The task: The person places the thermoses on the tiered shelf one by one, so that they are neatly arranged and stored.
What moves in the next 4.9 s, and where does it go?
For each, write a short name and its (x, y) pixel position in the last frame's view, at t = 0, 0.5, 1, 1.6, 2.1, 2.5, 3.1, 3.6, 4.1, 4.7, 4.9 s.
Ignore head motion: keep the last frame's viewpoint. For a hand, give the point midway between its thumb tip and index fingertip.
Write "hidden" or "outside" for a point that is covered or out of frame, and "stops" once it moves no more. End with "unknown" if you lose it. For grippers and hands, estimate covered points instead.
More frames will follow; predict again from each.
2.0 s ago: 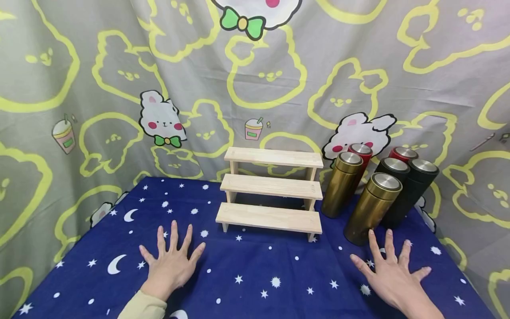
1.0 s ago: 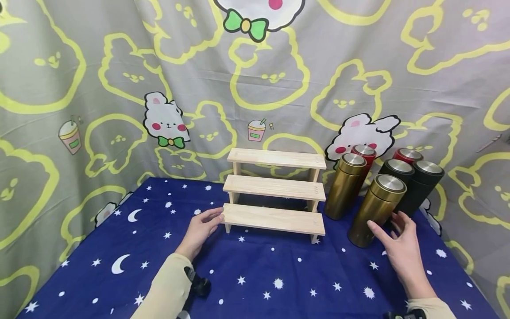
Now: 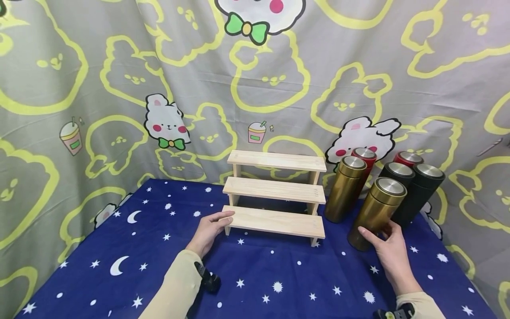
gold thermos: (376, 214) (376, 214) (371, 209) (363, 186) (350, 174) (337, 166) (314, 157) (299, 152) (287, 148) (275, 135) (272, 130)
right hand: (377, 223) (376, 223) (370, 217) (362, 196) (348, 183) (335, 176) (315, 166) (298, 161) (287, 157) (275, 144) (272, 140)

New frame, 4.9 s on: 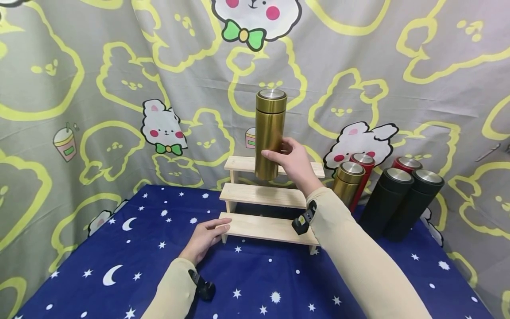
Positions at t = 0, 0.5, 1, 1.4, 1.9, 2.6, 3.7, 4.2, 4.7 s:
right hand: (269, 145) (265, 138) (263, 137) (263, 137) (268, 137) (283, 153) (342, 194) (362, 206) (359, 210)

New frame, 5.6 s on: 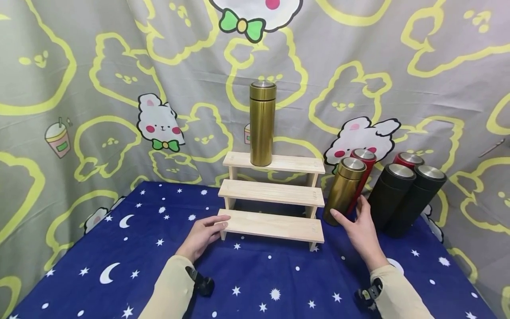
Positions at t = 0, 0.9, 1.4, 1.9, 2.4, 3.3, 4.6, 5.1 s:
gold thermos: (343, 191) (344, 191) (343, 190) (343, 190) (346, 190) (356, 186) (349, 169) (338, 158)

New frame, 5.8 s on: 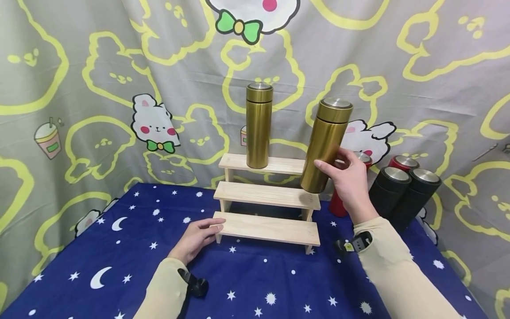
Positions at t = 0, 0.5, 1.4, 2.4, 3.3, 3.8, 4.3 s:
gold thermos: (325, 145) (322, 133) (314, 126) stops
right hand: (326, 152) (322, 141) (316, 134) (315, 134) (326, 145) (334, 160) (355, 179)

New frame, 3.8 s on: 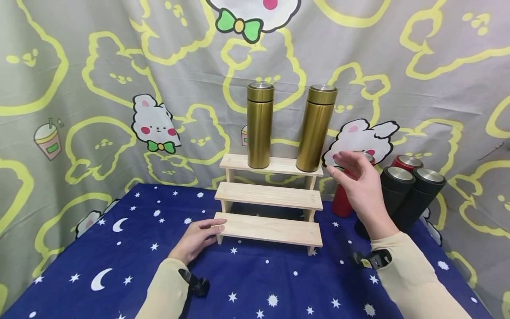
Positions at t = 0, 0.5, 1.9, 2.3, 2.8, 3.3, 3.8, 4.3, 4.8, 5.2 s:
black thermos: (391, 192) (391, 192) (391, 192) (388, 205) (386, 203) (382, 203) (378, 203) (378, 204) (376, 201) (375, 196)
right hand: (337, 159) (357, 179) (394, 212) (387, 210) (384, 208) (383, 207) (379, 207) (379, 207) (375, 202) (374, 200)

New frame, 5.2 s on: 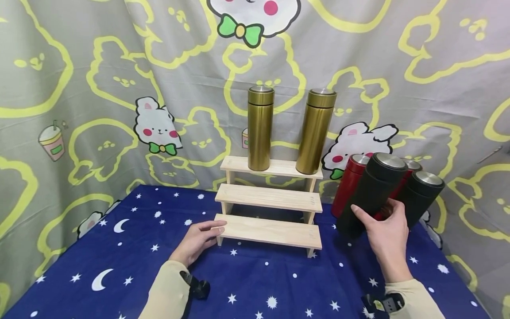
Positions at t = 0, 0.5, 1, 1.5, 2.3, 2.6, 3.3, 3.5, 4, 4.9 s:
black thermos: (371, 197) (370, 192) (364, 186) (349, 181) (327, 175) (313, 175) (292, 172) (284, 169) (272, 160) (255, 160)
right hand: (373, 202) (370, 198) (366, 190) (348, 185) (327, 180) (314, 179) (293, 176) (285, 173) (271, 164) (255, 164)

